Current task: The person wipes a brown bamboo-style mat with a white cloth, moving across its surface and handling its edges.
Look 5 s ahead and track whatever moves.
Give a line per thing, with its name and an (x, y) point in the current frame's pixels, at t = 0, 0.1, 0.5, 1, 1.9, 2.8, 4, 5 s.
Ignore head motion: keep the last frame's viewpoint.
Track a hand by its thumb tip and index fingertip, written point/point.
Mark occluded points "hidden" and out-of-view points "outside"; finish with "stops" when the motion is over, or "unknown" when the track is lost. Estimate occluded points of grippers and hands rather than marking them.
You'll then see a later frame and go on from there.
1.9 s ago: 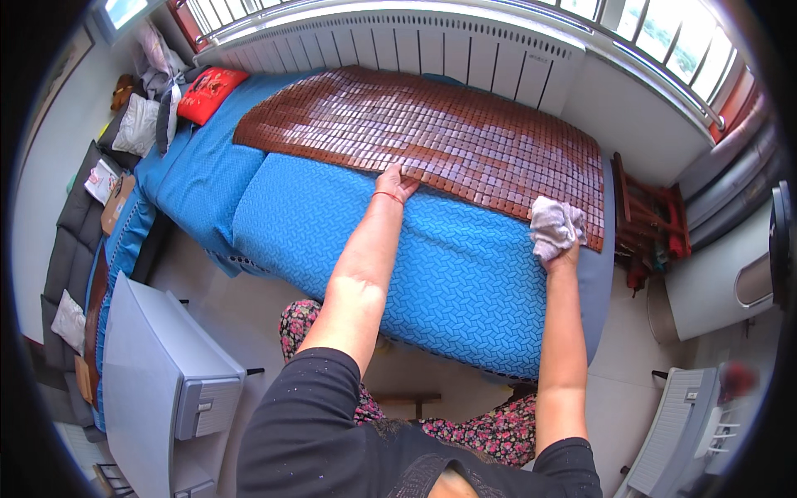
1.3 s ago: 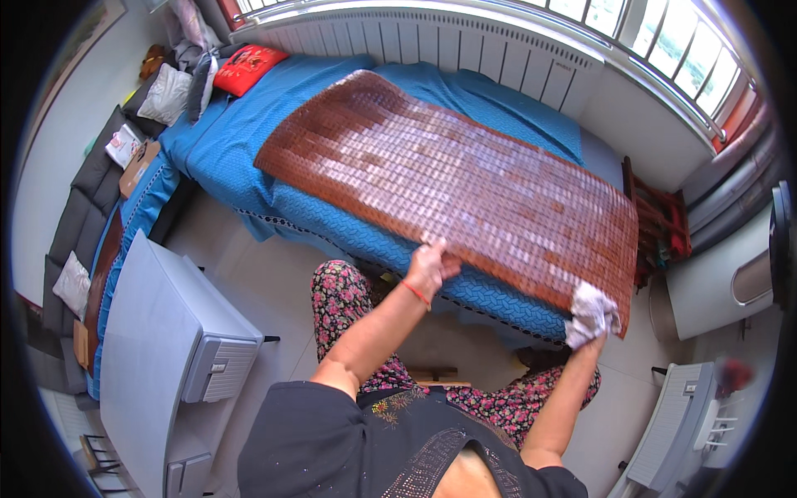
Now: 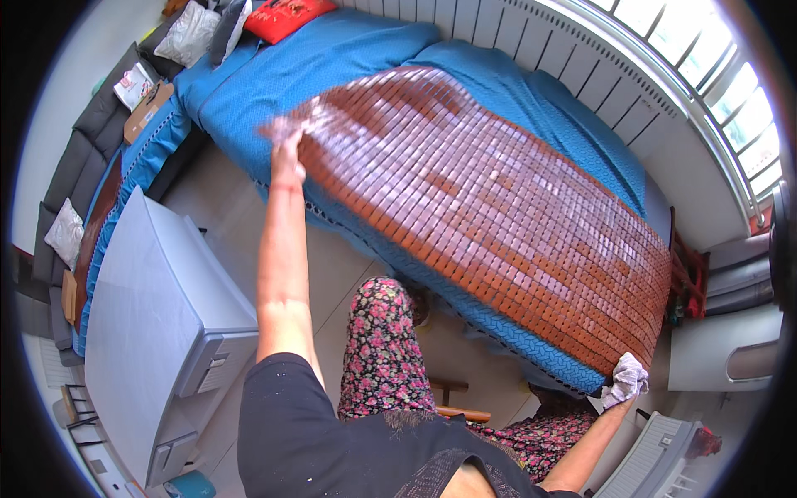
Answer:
brown bamboo mat: (492, 212) (495, 208) (464, 187) (515, 217) (487, 223) (488, 225) (488, 225) (521, 252)
white cloth: (625, 378) (625, 376) (609, 371) (616, 371) (599, 401) (547, 249) (586, 321) (629, 297)
left hand: (296, 122)/(300, 113) (313, 90)/(316, 78) (269, 75)/(274, 73) (321, 187)/(327, 192) (387, 243)/(383, 244) (440, 161)/(428, 136) (585, 319)/(592, 281) (633, 315)/(647, 293)
right hand: (638, 367)/(635, 360) (639, 367)/(636, 360) (622, 364)/(621, 358) (615, 356)/(617, 350) (605, 403)/(605, 390) (539, 250)/(550, 242) (620, 362)/(627, 340) (620, 360)/(612, 362)

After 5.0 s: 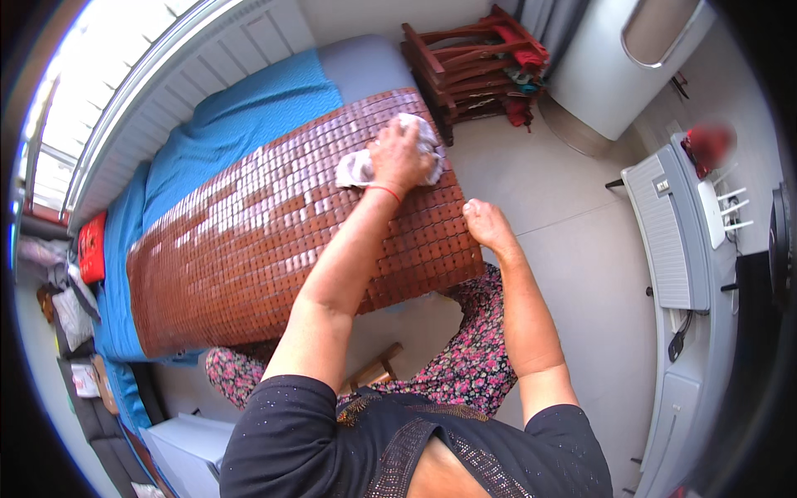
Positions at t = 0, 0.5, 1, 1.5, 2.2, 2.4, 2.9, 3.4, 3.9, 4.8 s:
brown bamboo mat: (299, 230) (300, 231) (300, 231) (289, 236) (286, 229) (285, 232) (276, 239) (292, 234) (281, 235) (299, 243)
white cloth: (396, 153) (391, 133) (414, 239) (360, 163) (351, 153) (354, 198) (330, 254) (291, 174) (305, 221) (315, 252)
left hand: (424, 158)/(412, 126) (416, 129)/(406, 102) (458, 257)/(468, 222) (389, 159)/(371, 125) (371, 130)/(368, 127) (388, 185)/(381, 180) (365, 243)/(354, 226) (306, 149)/(300, 142) (328, 214)/(318, 198) (212, 407)/(160, 336)
right hand: (464, 205)/(466, 212) (470, 172)/(460, 182) (487, 167)/(463, 174) (459, 193)/(470, 200) (450, 193)/(462, 195) (450, 189)/(460, 190) (457, 177)/(468, 187) (458, 184)/(468, 195) (456, 178)/(466, 189) (452, 175)/(459, 180)

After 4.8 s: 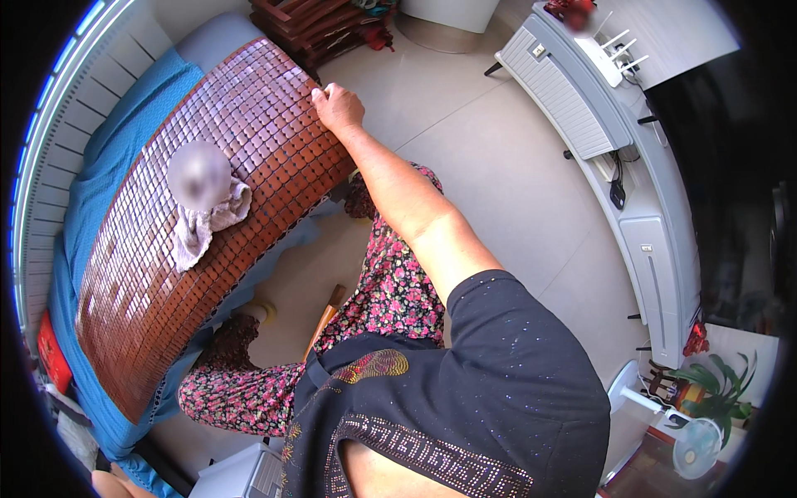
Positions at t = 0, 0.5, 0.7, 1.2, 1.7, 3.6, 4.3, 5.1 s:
brown bamboo mat: (199, 218) (202, 208) (202, 208) (203, 209) (200, 209) (177, 210) (170, 219) (146, 254)
white cloth: (208, 209) (208, 209) (208, 209) (208, 209) (208, 209) (208, 209) (208, 209) (152, 184)
left hand: (123, 361)/(69, 301) (127, 354)/(76, 292) (126, 359)/(75, 295) (122, 367)/(72, 300) (117, 364)/(70, 295) (107, 370)/(66, 297) unknown
right hand: (315, 92)/(326, 97) (312, 92)/(323, 97) (314, 91)/(324, 96) (313, 91)/(324, 95) (313, 91)/(323, 98) (320, 94)/(332, 101) (333, 96)/(346, 98) (342, 86)/(352, 95)

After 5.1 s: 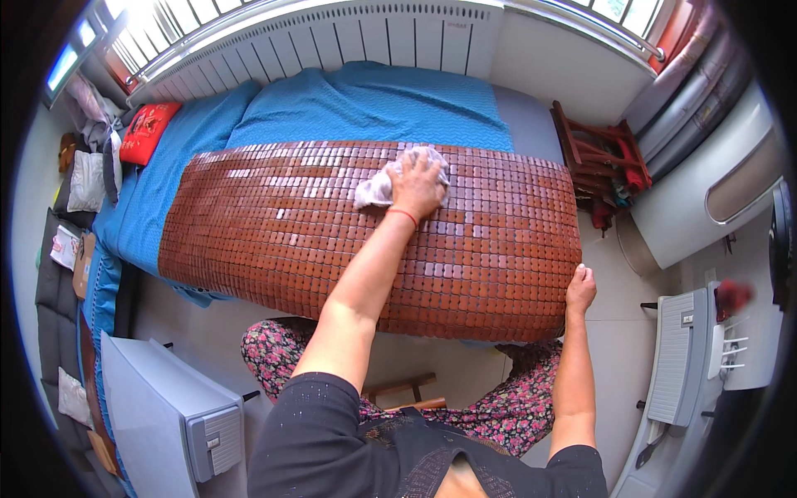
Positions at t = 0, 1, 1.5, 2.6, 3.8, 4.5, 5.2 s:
brown bamboo mat: (367, 230) (429, 227) (388, 232) (416, 243) (433, 248) (428, 249) (398, 234)
white cloth: (406, 178) (539, 184) (424, 168) (526, 263) (385, 287) (536, 300) (324, 267)
left hand: (437, 186)/(437, 163) (558, 204)/(562, 186) (452, 176)/(452, 156) (543, 286)/(555, 263) (402, 299)/(409, 273) (550, 333)/(568, 321) (353, 268)/(344, 245)
right hand: (582, 264)/(579, 273) (572, 267)/(570, 274) (575, 262)/(573, 269) (572, 256)/(568, 261) (576, 253)/(568, 252) (579, 259)/(567, 263) (568, 270)/(570, 274)

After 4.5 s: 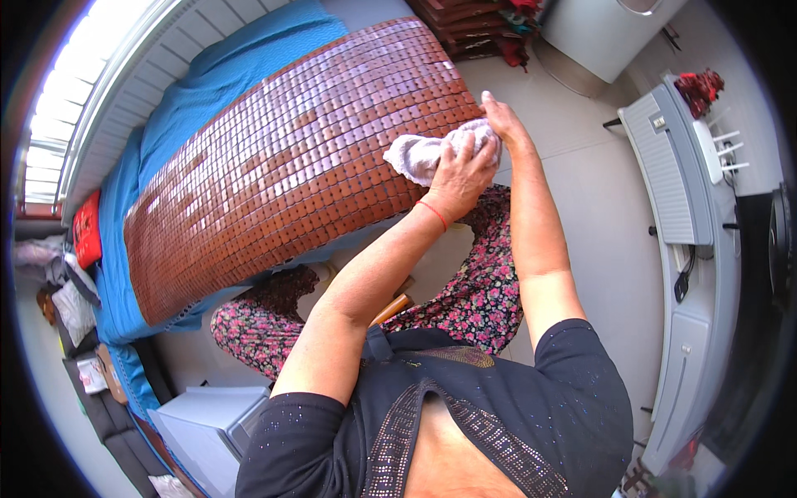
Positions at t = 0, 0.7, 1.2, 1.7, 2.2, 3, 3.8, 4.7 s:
white cloth: (442, 152) (237, 233) (251, 202) (296, 139) (287, 102) (240, 167) (390, 41) (270, 179)
left hand: (481, 179)/(494, 159) (257, 218)/(241, 204) (277, 192)/(262, 172) (322, 144)/(316, 118) (306, 103)/(304, 84) (262, 157)/(252, 139) (419, 52)/(424, 35) (288, 178)/(284, 155)
right hand: (482, 92)/(477, 104) (470, 108)/(483, 112) (472, 114)/(481, 112) (439, 117)/(453, 92) (428, 116)/(442, 89) (427, 120)/(440, 94) (468, 76)/(479, 71) (466, 98)/(470, 103)

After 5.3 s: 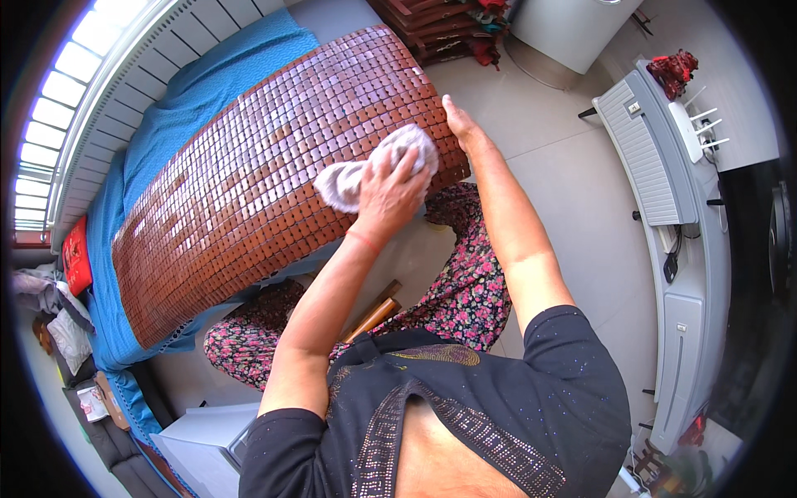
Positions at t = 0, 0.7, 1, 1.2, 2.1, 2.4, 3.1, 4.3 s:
white cloth: (384, 168) (394, 137) (400, 169) (380, 194) (255, 208) (227, 240) (273, 147) (279, 124)
left hand: (411, 194)/(423, 170) (428, 155)/(437, 133) (439, 198)/(449, 179) (410, 224)/(420, 206) (275, 202)/(257, 183) (245, 223)/(226, 209) (299, 140)/(289, 120) (311, 115)/(299, 97)
right hand: (439, 97)/(430, 104) (478, 82)/(453, 90) (477, 77)/(459, 86) (433, 93)/(440, 103) (427, 113)/(440, 104) (425, 104)/(434, 106) (437, 102)/(443, 102) (441, 109)/(448, 110)

